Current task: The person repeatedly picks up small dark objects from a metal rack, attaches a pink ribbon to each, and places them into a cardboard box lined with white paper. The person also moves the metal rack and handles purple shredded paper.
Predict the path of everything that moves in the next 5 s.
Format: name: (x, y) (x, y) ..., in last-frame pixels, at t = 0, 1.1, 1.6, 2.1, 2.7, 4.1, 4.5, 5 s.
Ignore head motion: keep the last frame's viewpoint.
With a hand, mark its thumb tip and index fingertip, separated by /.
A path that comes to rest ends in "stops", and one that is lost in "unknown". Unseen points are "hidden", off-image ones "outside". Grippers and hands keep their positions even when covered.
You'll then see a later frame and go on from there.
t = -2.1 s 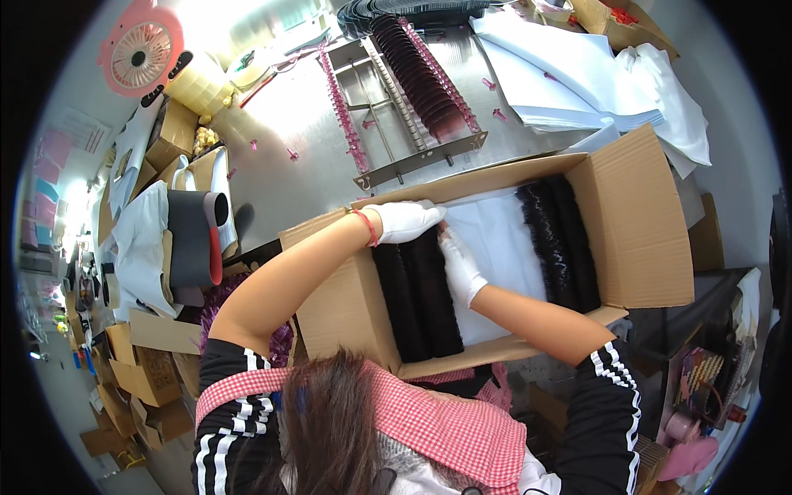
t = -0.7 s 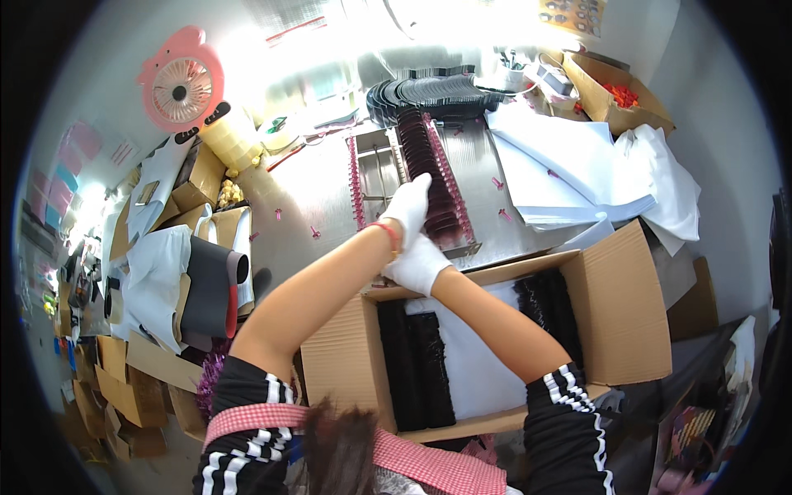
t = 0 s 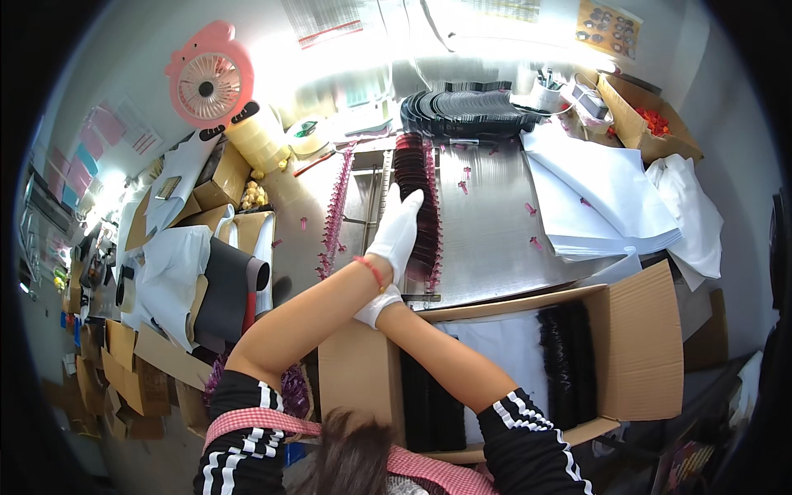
metal lens rack: (381, 217) (386, 225) (388, 231) (376, 229) stops
stack of dark tinted lenses: (418, 208) (424, 226) (421, 226) (419, 211) (414, 234) (242, 376) (227, 413) (271, 408)
single dark red lens: hidden hidden hidden hidden hidden (426, 270) (426, 270) (397, 299)
left hand: (419, 192)/(399, 187) (429, 138)/(388, 122) (433, 135)/(435, 137) (412, 134)/(420, 141) (420, 185)/(424, 188) (256, 384)/(242, 359) (241, 410)/(229, 397) (256, 406)/(251, 386)
right hand: (343, 305)/(331, 283) (349, 307)/(350, 308) (357, 315)/(362, 318) (427, 282)/(442, 240) (423, 292)/(449, 231) (446, 247)/(441, 242) (434, 281)/(419, 256) (437, 261)/(438, 247)

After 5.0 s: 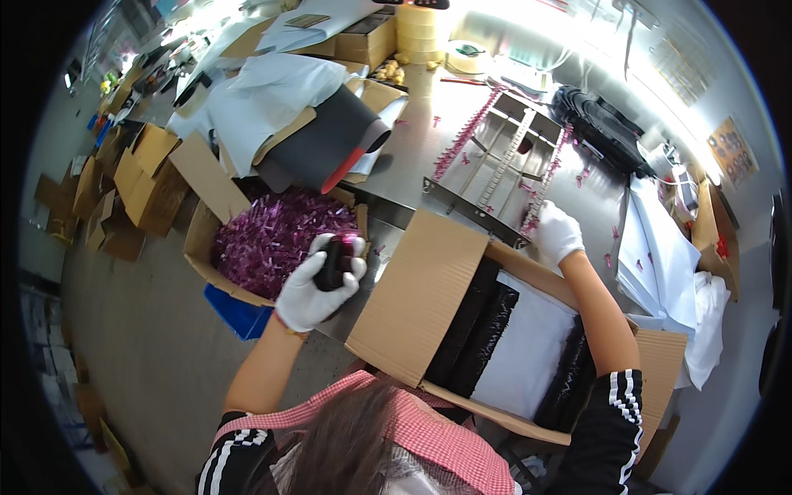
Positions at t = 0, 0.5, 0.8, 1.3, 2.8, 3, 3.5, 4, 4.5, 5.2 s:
stack of dark tinted lenses: (332, 264) (385, 264) (379, 266) (352, 279) (300, 269) (293, 288) (298, 266) (302, 264) (280, 277) (332, 277)
single dark red lens: (496, 232) (463, 242) (394, 259) hidden hidden hidden hidden hidden hidden hidden
left hand: (313, 254)/(321, 231) (370, 266)/(377, 232) (371, 263)/(388, 231) (341, 292)/(351, 245) (317, 275)/(304, 269) (311, 302)/(301, 286) (317, 275)/(299, 253) (311, 269)/(288, 227) (277, 274)/(288, 254) (311, 265)/(335, 249)
right hand: (535, 224)/(541, 214) (466, 260)/(454, 227) (386, 310)/(392, 245) (383, 274)/(363, 246) (315, 244)/(330, 243) (283, 246)/(285, 243) (308, 236)/(317, 230) (311, 257)/(326, 258) (540, 147)/(542, 150) (518, 156)/(527, 151)

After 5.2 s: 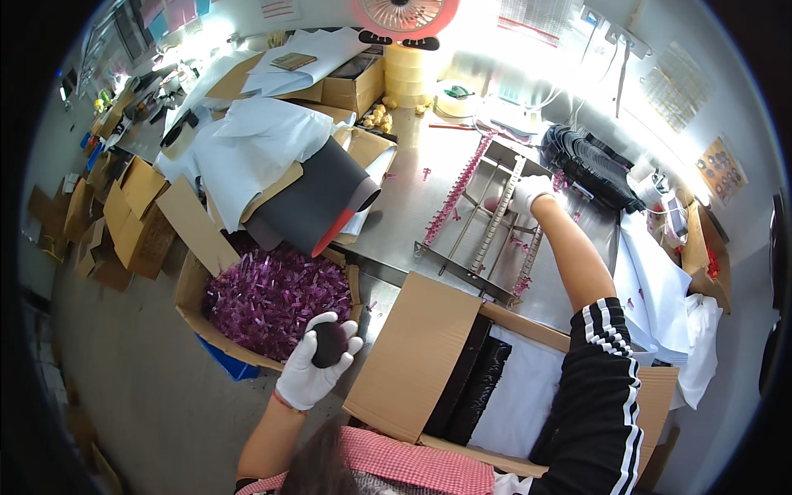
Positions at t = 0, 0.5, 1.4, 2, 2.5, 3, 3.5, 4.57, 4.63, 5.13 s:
metal lens rack: (494, 217) (495, 218) (492, 215) (492, 215) (492, 215) (504, 191) (428, 258) (251, 308) (251, 313) (241, 264)
stack of dark tinted lenses: (327, 344) (340, 363) (500, 346) (500, 342) hidden hidden hidden hidden hidden hidden
thin metal rod: hidden hidden hidden hidden hidden hidden hidden (454, 232) (512, 319) (671, 302)
left hand: (305, 333)/(329, 315) (336, 362)/(348, 334) (497, 354)/(500, 337) (489, 360)/(502, 338) (493, 374)/(498, 336) (441, 320)/(427, 274) (398, 305)/(398, 218) (245, 331)/(243, 282) (245, 333)/(246, 283) (207, 280)/(240, 225)
right hand: (509, 202)/(518, 196) (524, 202)/(528, 199) (523, 364)/(541, 354) (504, 348)/(510, 327) (508, 309)/(508, 294) (498, 231)/(511, 230) (604, 322)/(584, 279) (558, 217)/(550, 230) (604, 228)/(590, 244) (729, 345)/(723, 356)

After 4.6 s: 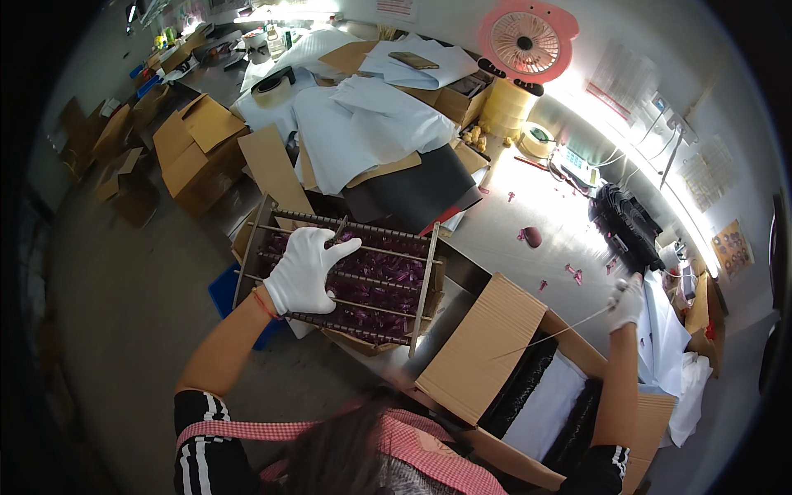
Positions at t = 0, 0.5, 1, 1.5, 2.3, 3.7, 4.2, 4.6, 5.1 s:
metal lens rack: (342, 275) (362, 222) (369, 222) (467, 255) (729, 215) hidden hidden hidden hidden
single dark red lens: (531, 236) (531, 236) (531, 236) (531, 236) (531, 236) (578, 342) (582, 380) (564, 391) (489, 433)
thin metal rod: (553, 334) (674, 347) hidden hidden hidden hidden hidden hidden hidden
left hand: (330, 293)/(357, 243) (335, 224)/(380, 185) (361, 235)/(376, 193) (444, 274)/(479, 208) (546, 218)/(552, 191) (584, 324)/(588, 324) (569, 349)/(569, 356) (556, 395)/(546, 389) (485, 433)/(504, 430)
right hand: (638, 271)/(625, 282) (718, 387)/(711, 395) unknown

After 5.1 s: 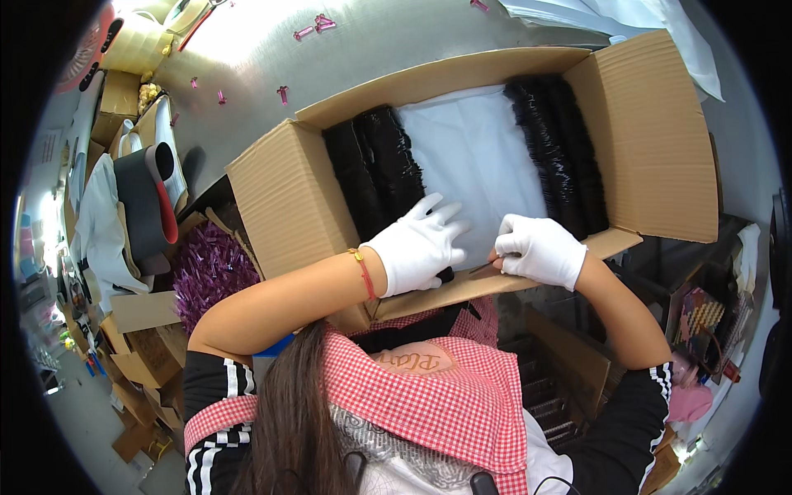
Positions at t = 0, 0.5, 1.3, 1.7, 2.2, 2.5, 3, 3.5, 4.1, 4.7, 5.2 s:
metal lens rack: hidden hidden hidden (561, 487) (569, 489) (558, 490) (604, 460) hidden outside (250, 1) (285, 4)
left hand: (435, 282)/(458, 255) (425, 278)/(451, 266) (421, 270)/(451, 246) (407, 255)/(443, 233) (418, 180)/(424, 181) (429, 217)/(436, 206) (509, 320)/(539, 266) unknown
right hand: (502, 263)/(500, 259) (485, 275)/(477, 275) (508, 259)/(504, 244) (490, 371)/(489, 368) (566, 467)/(570, 475) (569, 480)/(569, 487) (606, 474)/(605, 466) (666, 265)/(672, 265) unknown

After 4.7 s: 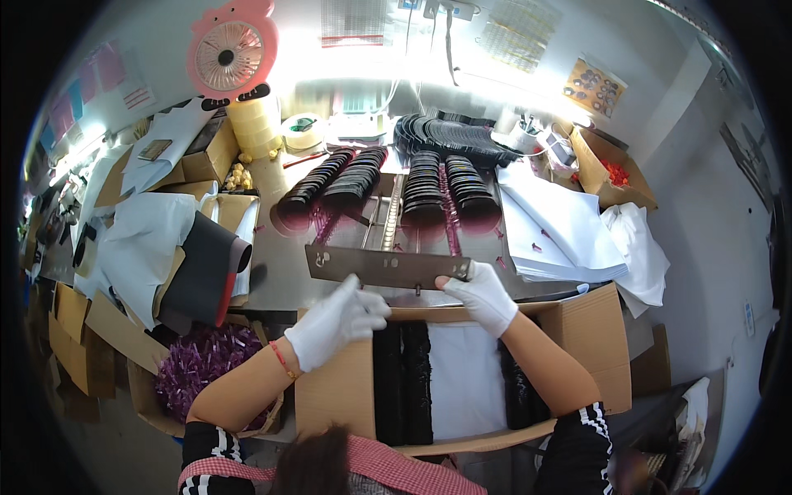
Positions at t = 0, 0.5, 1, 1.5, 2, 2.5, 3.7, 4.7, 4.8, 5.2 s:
stack of dark tinted lenses: (470, 192) (452, 209) (452, 209) (448, 197) (439, 207) (430, 227) (432, 219) (437, 231) (437, 231) (439, 237)
left hand: (359, 279)/(383, 302) (400, 294)/(396, 272) (404, 295)/(390, 290) (407, 299)/(424, 277) (399, 292)/(421, 281) (413, 282)/(418, 255) (429, 280)/(404, 236) (432, 267)/(405, 231) (432, 267)/(404, 231) (439, 266)/(405, 232)
right hand: (434, 282)/(432, 273) (439, 296)/(441, 283) (474, 213)/(470, 202) (435, 195)/(472, 185) (420, 178)/(460, 159) (424, 152)/(445, 137) (425, 158)/(422, 162) (420, 204)/(418, 206) (419, 210)/(418, 210) (422, 214)/(422, 213)

